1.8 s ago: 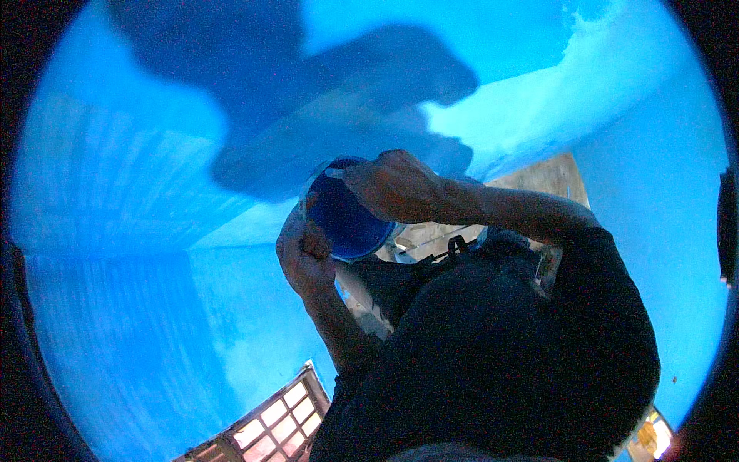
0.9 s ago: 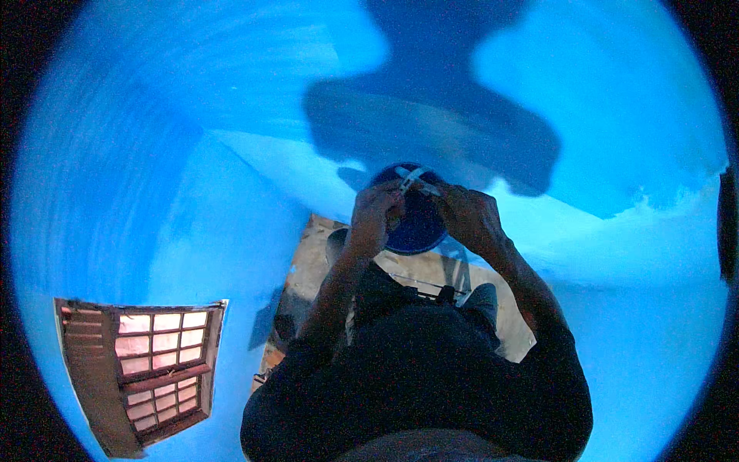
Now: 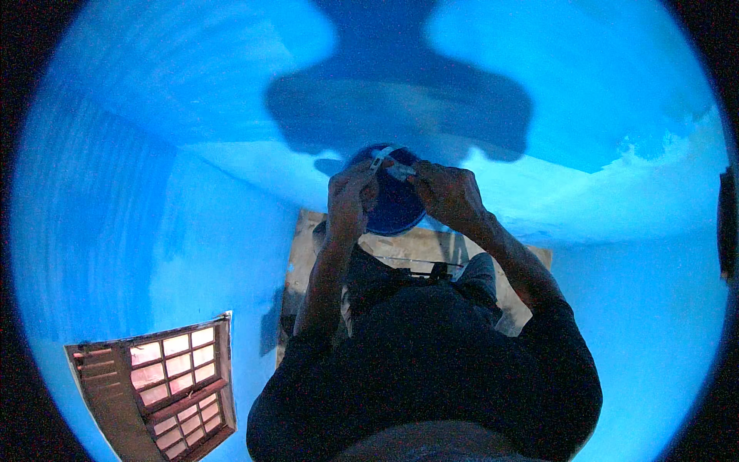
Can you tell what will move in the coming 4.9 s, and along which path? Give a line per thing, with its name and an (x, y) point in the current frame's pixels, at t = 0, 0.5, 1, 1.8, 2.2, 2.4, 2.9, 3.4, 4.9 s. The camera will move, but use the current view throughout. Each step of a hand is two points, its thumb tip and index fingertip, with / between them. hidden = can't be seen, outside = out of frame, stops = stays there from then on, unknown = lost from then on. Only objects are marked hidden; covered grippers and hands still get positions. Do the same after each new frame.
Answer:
blue paint bucket: (388, 191) (395, 195) (393, 196) (387, 204) (358, 207) (334, 214) (318, 221) (313, 221) (355, 215)
paintbrush: (403, 172) (402, 192) (398, 206) (436, 178) (418, 164) (376, 141) (399, 120) (418, 142) (396, 190)
left hand: (370, 171)/(379, 163) (377, 173)/(391, 168) (377, 170)/(391, 164) (352, 171)/(366, 163) (321, 199)/(326, 185) (286, 215)/(297, 196) (265, 223)/(270, 204) (256, 223)/(265, 205) (334, 185)/(348, 173)
right hand: (415, 183)/(418, 175) (419, 191)/(422, 185) (414, 201)/(415, 195) (484, 177)/(473, 176) (445, 181)/(445, 177) (391, 155)/(398, 155) (410, 138)/(415, 142) (425, 161)/(429, 158) (442, 191)/(426, 176)

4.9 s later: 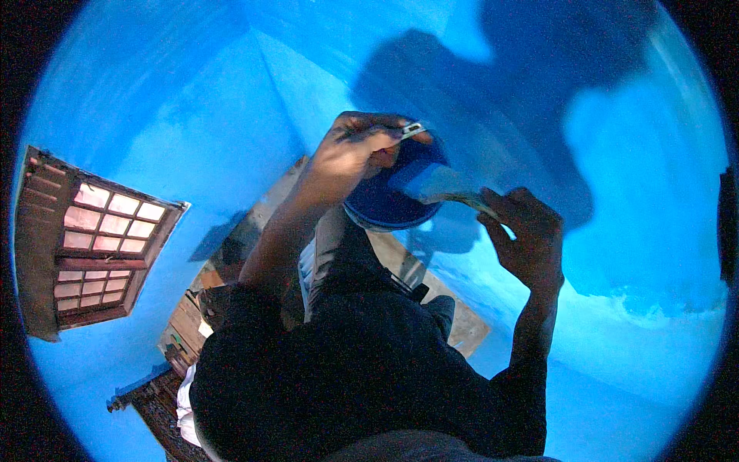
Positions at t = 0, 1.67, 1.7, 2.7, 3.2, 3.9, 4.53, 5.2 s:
blue paint bucket: (395, 182) (397, 186) (393, 183) (403, 190) (391, 200) (428, 204) (450, 208) (429, 183)
paintbrush: (445, 188) (424, 166) (420, 167) (442, 182) (388, 215) (421, 218) (488, 199) (459, 174)
left hand: (398, 136)/(417, 136) (375, 150)/(385, 154) (372, 157)/(382, 160) (414, 184)/(424, 191) (373, 191)/(382, 190) (416, 185)/(414, 194) (469, 192)/(473, 195) (432, 174)/(442, 179)
right hand: (488, 221)/(485, 196) (427, 183)/(435, 188) (425, 184)/(433, 190) (458, 205)/(463, 201) (411, 216)/(413, 218) (428, 225)/(434, 213) (497, 208)/(497, 210) (467, 200)/(472, 190)

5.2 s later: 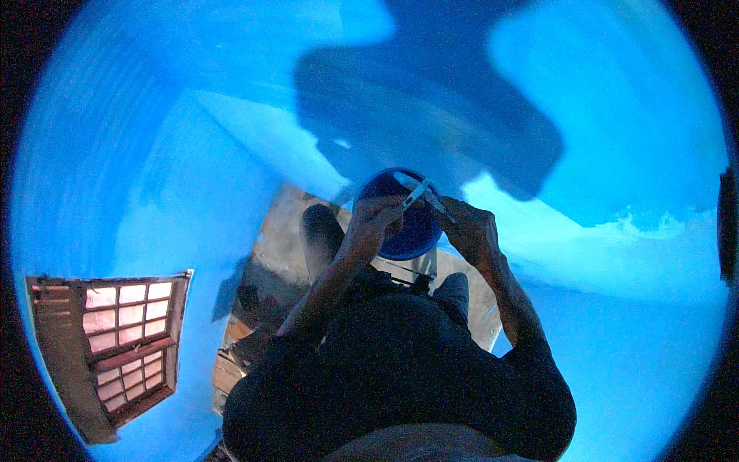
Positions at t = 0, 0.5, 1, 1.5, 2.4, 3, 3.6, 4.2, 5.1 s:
blue paint bucket: (398, 215) (401, 214) (394, 206) (389, 208) (281, 188) (271, 180) (264, 173) (276, 162) (356, 193)
paintbrush: (425, 194) (414, 222) (424, 188) (406, 231) (371, 105) (392, 134) (486, 148) (343, 155) (383, 178)
left hand: (398, 206)/(410, 205) (402, 199)/(414, 194) (386, 198)/(400, 196) (376, 191)/(389, 186) (235, 170)/(237, 155) (206, 169)/(219, 157) (204, 160)/(217, 150) (244, 145)/(268, 137) (348, 174)/(364, 171)
right hand: (439, 218)/(441, 205) (431, 227)/(435, 225) (436, 213)/(442, 204) (435, 238)/(434, 233) (377, 127)/(382, 118) (400, 164)/(407, 156) (489, 187)/(496, 180) (399, 175)/(400, 159) (396, 200)/(402, 196)

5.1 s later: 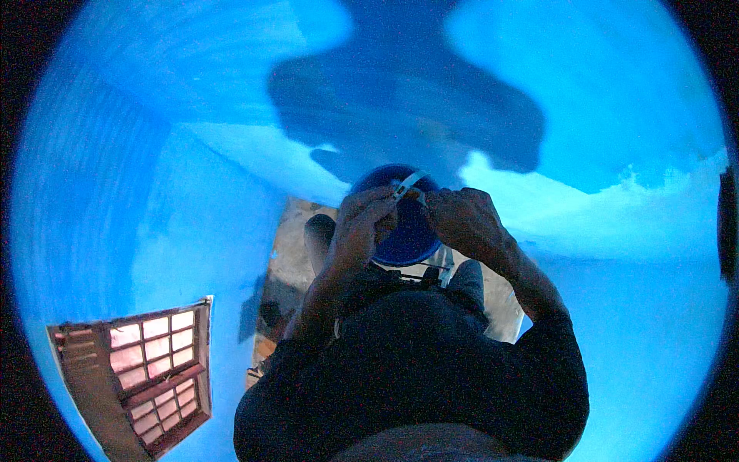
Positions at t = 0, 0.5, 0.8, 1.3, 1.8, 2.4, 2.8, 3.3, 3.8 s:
blue paint bucket: (397, 216) (396, 206) (396, 214) (405, 212) (412, 217) (411, 211) (399, 203) (384, 207) (383, 203)
paintbrush: (418, 196) (396, 225) (413, 183) (409, 232) (434, 190) (432, 211) (410, 209) (402, 200) (416, 205)
left hand: (388, 199)/(402, 193) (377, 194)/(384, 195) (365, 199)/(369, 191) (397, 201)/(405, 196) (428, 201)/(432, 207) (413, 202)/(421, 200) (381, 197)/(386, 191) (367, 198)/(374, 193) (396, 181)/(405, 187)
right hand: (433, 217)/(437, 212) (413, 226)/(423, 221) (422, 207)/(428, 203) (422, 232)/(428, 229) (457, 201)/(457, 193) (446, 214)/(449, 210) (421, 209)/(424, 208) (411, 206)/(419, 205) (425, 204)/(428, 200)

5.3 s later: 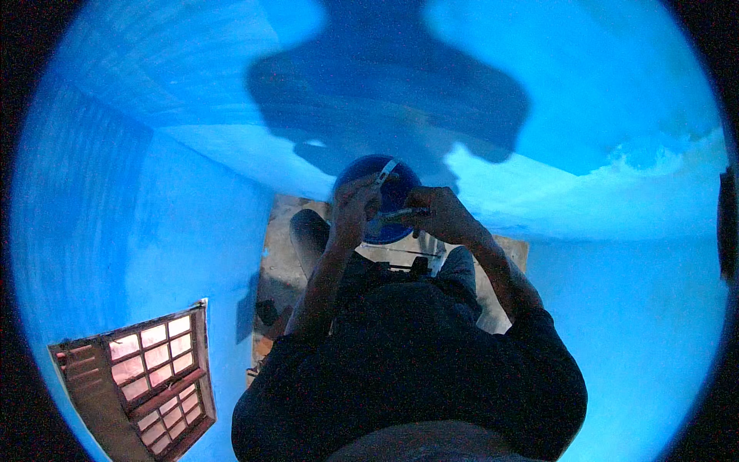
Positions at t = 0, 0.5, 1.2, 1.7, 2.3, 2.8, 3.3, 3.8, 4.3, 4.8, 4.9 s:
blue paint bucket: (380, 200) (383, 203) (376, 200) (317, 195) (258, 220) (261, 221) (254, 224) (311, 190) (383, 197) (396, 217) (402, 213)
paintbrush: (389, 217) (398, 199) (414, 195) (361, 135) (414, 131) (365, 142) (437, 140) (462, 166) (411, 202) (427, 215) (430, 217)
left hand: (370, 182)/(383, 182) (375, 184)/(385, 193) (352, 186)/(361, 189) (273, 198)/(281, 183) (185, 232)/(193, 207) (188, 235)/(196, 209) (174, 237)/(184, 214) (283, 183)/(301, 165) (371, 177)/(381, 174) (371, 188)/(382, 185) (378, 194)/(389, 188)
right hand: (407, 215)/(410, 211) (418, 207)/(417, 200) (455, 212)/(450, 198) (384, 152)/(378, 139) (429, 158)/(430, 149) (378, 164)/(377, 154) (454, 168)/(452, 161) (513, 192)/(516, 171) (445, 212)/(430, 201) (410, 222)/(402, 213) (416, 223)/(409, 215)

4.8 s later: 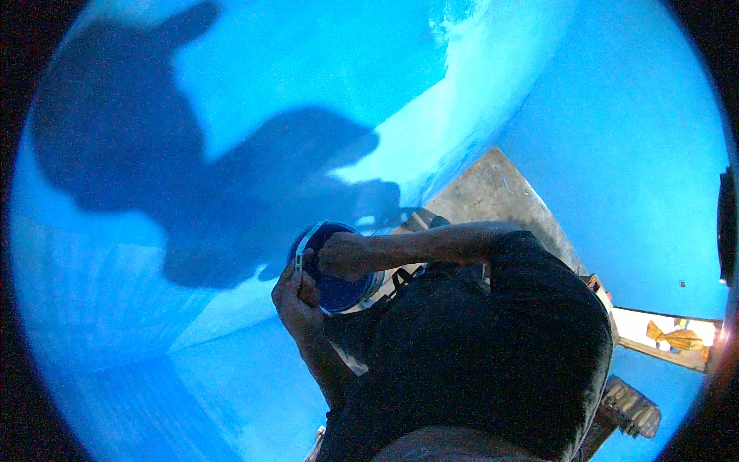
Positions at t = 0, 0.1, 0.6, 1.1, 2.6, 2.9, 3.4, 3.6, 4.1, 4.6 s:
blue paint bucket: (334, 269) (336, 262) (356, 251) (364, 246) (419, 230) (440, 242) (436, 240) (438, 229) (449, 198) (437, 205)
paintbrush: (350, 246) (355, 245) (378, 238) (358, 217) (444, 207) (443, 210) (445, 251) (447, 226) (458, 210) (434, 174)
left hand: (295, 270)/(303, 259) (305, 268)/(310, 256) (351, 231)/(357, 222) (359, 234)/(359, 224) (420, 189)/(431, 189) (427, 240)/(435, 239) (420, 238)/(424, 244) (424, 229)/(426, 226) (428, 198)/(439, 207) (419, 209)/(421, 203)
right hand: (351, 260)/(340, 259) (356, 255)/(347, 254) (389, 226)/(382, 223) (388, 211)/(370, 208) (445, 206)/(442, 202) (470, 212)/(463, 205) (459, 243)/(458, 240) (461, 221)/(457, 216) (470, 206)/(466, 203) (460, 187)/(457, 180)

